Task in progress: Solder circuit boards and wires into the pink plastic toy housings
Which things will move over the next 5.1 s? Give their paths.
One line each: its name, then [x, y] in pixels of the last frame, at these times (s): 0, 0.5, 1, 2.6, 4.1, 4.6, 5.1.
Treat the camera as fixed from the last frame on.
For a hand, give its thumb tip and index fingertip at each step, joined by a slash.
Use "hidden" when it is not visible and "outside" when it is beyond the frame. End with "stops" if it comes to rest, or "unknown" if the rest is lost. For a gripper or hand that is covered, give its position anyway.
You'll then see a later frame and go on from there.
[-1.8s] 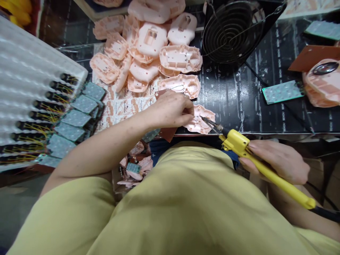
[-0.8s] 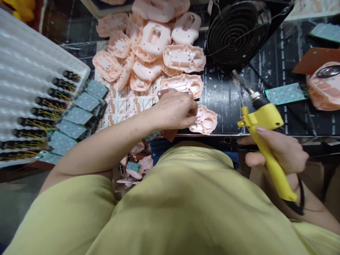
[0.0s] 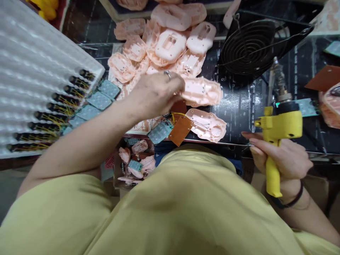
yellow soldering gun: [280, 126] [254, 118] [244, 110] [245, 126] [254, 127] [241, 128] [252, 120]
pink toy housing: [201, 91] [201, 105] stops
left hand: [179, 93]/[180, 90] [154, 124]/[148, 127] [160, 116]/[161, 118] [190, 102]/[190, 105] [189, 106]/[188, 109] [191, 107]/[188, 109] [192, 108]/[188, 110]
right hand: [247, 143]/[246, 140] [230, 136]/[226, 132] [222, 130]/[220, 128] [250, 141]/[256, 139] [259, 141]/[263, 129] [245, 144]/[252, 145] [255, 136]/[264, 121]

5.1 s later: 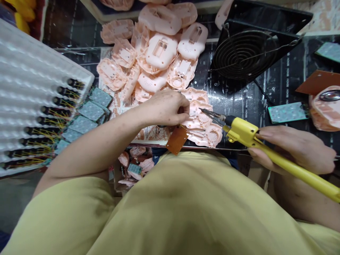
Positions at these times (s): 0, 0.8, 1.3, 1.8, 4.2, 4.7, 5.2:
yellow soldering gun: [243, 132] [234, 132] [235, 133] hidden hidden hidden [253, 112]
left hand: [186, 117]/[182, 118] [185, 111]/[184, 115] [186, 112]/[183, 115] [185, 112]/[183, 115] [125, 154]/[123, 153] [135, 153]/[134, 153] [156, 117]/[164, 96]
right hand: [246, 146]/[253, 134] [239, 145]/[245, 147] [241, 150]/[244, 149] unknown

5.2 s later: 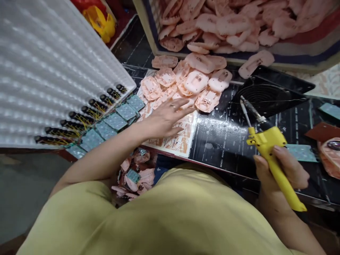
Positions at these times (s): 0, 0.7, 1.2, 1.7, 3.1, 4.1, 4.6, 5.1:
yellow soldering gun: [270, 143] [274, 140] [264, 142] [254, 138] [244, 141] [247, 131] [251, 131] [227, 138]
pink toy housing: [208, 100] [220, 76] [209, 121] [215, 115] [230, 151] [216, 150] [219, 149] [216, 152]
pink toy housing: [195, 81] [194, 89] [191, 99] [187, 104] [202, 126] [211, 128] stops
pink toy housing: [185, 99] [185, 99] [185, 99] [185, 99] [185, 99] [187, 89] [199, 112] [196, 113]
left hand: [180, 128]/[193, 112] [203, 90]/[223, 80] [194, 106]/[192, 109] [183, 125]/[182, 115] [196, 137]/[202, 127] [181, 96]/[184, 84] [198, 102]/[210, 96] [192, 123]/[198, 114]
right hand: [251, 153]/[265, 151] [264, 149]/[279, 145] [251, 152]/[260, 147] [236, 149]/[236, 146] [225, 164]/[230, 151] [229, 145]/[230, 141] [234, 145]/[234, 141] [217, 155]/[218, 147]

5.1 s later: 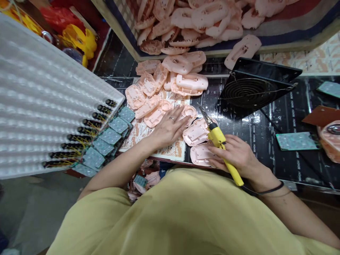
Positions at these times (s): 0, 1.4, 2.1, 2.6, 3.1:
yellow soldering gun: [217, 138] [231, 128] [232, 130] [231, 130] [237, 127]
white foam tray: [48, 96] [48, 96] [48, 96] [48, 96] [6, 156]
circuit board with speaker and wires: [126, 114] [126, 114] [130, 118] [134, 118] [141, 117]
left hand: [183, 127]/[188, 116] [157, 99]/[155, 89] [137, 121]/[133, 109] unknown
right hand: [210, 156]/[209, 149] [220, 145]/[217, 140] [221, 145]/[217, 139] [221, 145]/[218, 142] [225, 144]/[221, 139]

